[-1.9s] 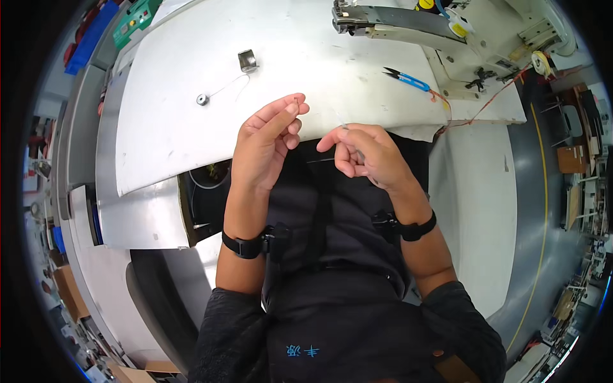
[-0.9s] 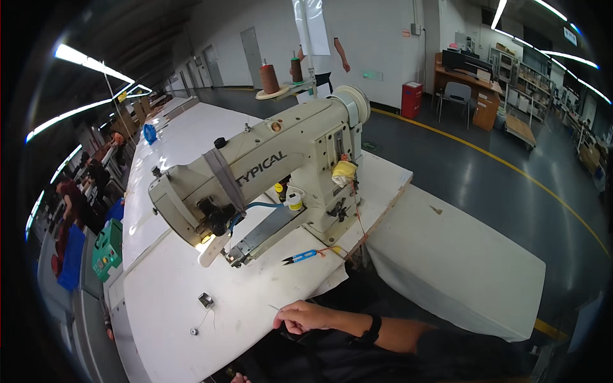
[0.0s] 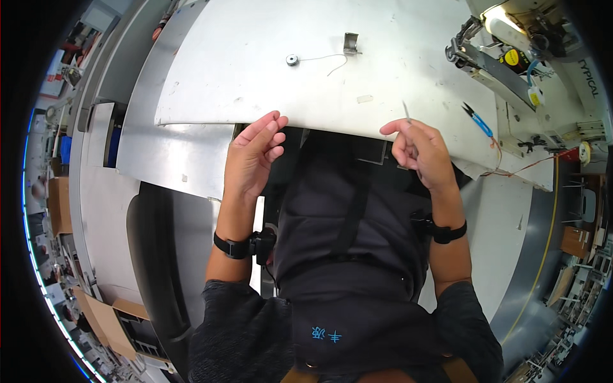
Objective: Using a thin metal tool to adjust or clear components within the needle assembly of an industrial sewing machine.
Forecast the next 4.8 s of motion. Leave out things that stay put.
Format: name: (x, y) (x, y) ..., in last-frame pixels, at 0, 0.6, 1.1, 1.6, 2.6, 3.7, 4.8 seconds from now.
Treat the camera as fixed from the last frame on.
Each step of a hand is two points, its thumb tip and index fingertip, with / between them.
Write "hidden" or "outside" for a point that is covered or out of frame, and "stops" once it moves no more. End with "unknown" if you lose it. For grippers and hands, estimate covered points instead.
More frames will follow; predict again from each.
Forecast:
thin metal tweezers: (410, 124) (441, 120) (445, 116) (445, 114) (441, 113) (442, 121) (442, 120)
left hand: (269, 123)/(276, 113) (300, 108)/(307, 121) (247, 135)/(263, 142) (265, 152)/(274, 147) (265, 134)/(265, 129) (273, 130)/(270, 132) (270, 149)/(266, 140)
right hand: (405, 123)/(384, 133) (438, 98)/(417, 99) (443, 97)/(420, 95) (443, 97)/(421, 91) (439, 95)/(419, 88) (440, 100)/(422, 95) (443, 98)/(425, 100)

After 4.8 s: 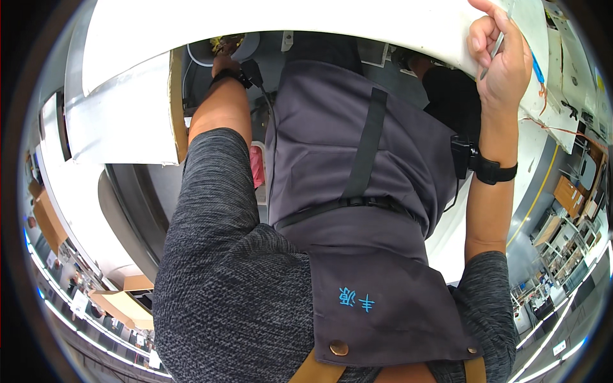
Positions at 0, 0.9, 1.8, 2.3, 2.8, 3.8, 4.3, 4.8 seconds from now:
thin metal tweezers: (498, 42) (496, 41) (504, 41) (485, 12) outside outside (534, 22) (544, 24)
left hand: (237, 62)/(231, 53) (216, 45)/(217, 43) (236, 50)/(234, 43) (271, 80)/(264, 94) outside outside outside outside
right hand: (505, 15)/(474, 7) (501, 12)/(471, 3) (499, 12)/(473, 11) (494, 13)/outside (492, 12)/outside (499, 19)/(495, 17) (545, 17)/outside unknown

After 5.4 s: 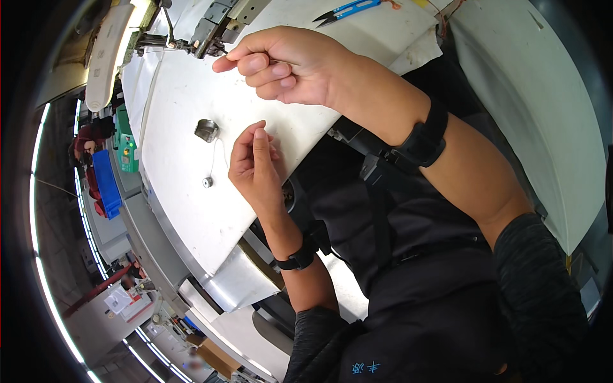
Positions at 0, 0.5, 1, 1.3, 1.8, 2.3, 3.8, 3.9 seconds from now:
right hand: (233, 52)/(219, 66) (231, 47)/(217, 61) (226, 46)/(212, 60) (236, 54)/(225, 71) (236, 56)/(236, 68) (239, 53)/(235, 57) (232, 48)/(222, 54) (232, 50)/(222, 56)

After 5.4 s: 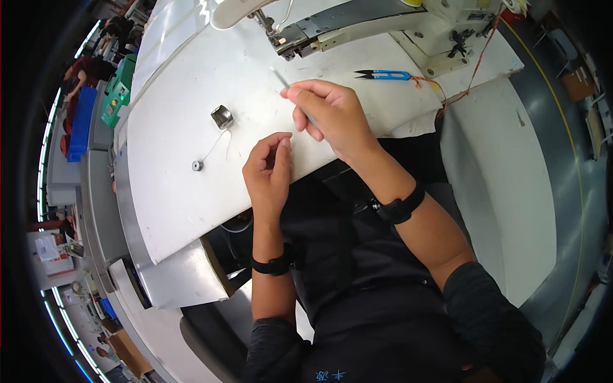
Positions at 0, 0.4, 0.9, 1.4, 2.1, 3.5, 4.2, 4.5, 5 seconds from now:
thin metal tweezers: (298, 101) (281, 134) (298, 116) (304, 113) (288, 119) (258, 89) (268, 88) (270, 90) (273, 88)
left hand: (286, 144)/(288, 139) (267, 137)/(277, 130) (281, 97)/(297, 98) (288, 97)/(304, 98) (273, 107)/(266, 96) (274, 68)/(276, 71) (278, 64)/(274, 75) (280, 65)/(275, 76) (284, 66)/(278, 78)
right hand: (299, 90)/(290, 94) (282, 141)/(281, 136) (296, 104)/(291, 116) (309, 101)/(301, 122) (297, 101)/(294, 133) (338, 111)/(336, 123) (338, 114)/(335, 125) stops

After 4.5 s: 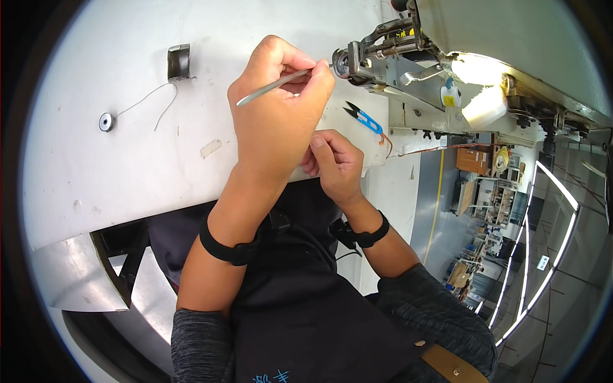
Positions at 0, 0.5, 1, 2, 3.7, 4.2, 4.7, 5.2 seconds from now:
thin metal tweezers: (285, 79) (287, 77) (286, 72) (283, 70) (277, 65) (276, 59) (276, 64) (289, 57)
left hand: (324, 64)/(305, 69) (321, 65)/(304, 71) (318, 60)/(302, 67) (316, 59)/(300, 68) (322, 50)/(305, 57) (321, 46)/(303, 51) (321, 58)/(305, 64) (324, 52)/(308, 56)

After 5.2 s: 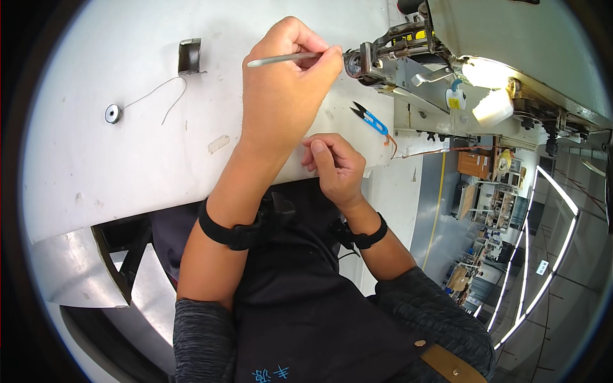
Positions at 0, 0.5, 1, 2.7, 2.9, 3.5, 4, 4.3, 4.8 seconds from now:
thin metal tweezers: (301, 56) (306, 65) (305, 67) (300, 56) (301, 57) (308, 60) (309, 53) (300, 51) (300, 42)
left hand: (336, 51)/(320, 55) (339, 58)/(323, 61) (335, 58)/(321, 61) (338, 47)/(321, 53) (339, 50)/(321, 55) (343, 55)/(326, 58) (345, 50)/(328, 53) (341, 50)/(325, 53) (347, 42)/(329, 48)

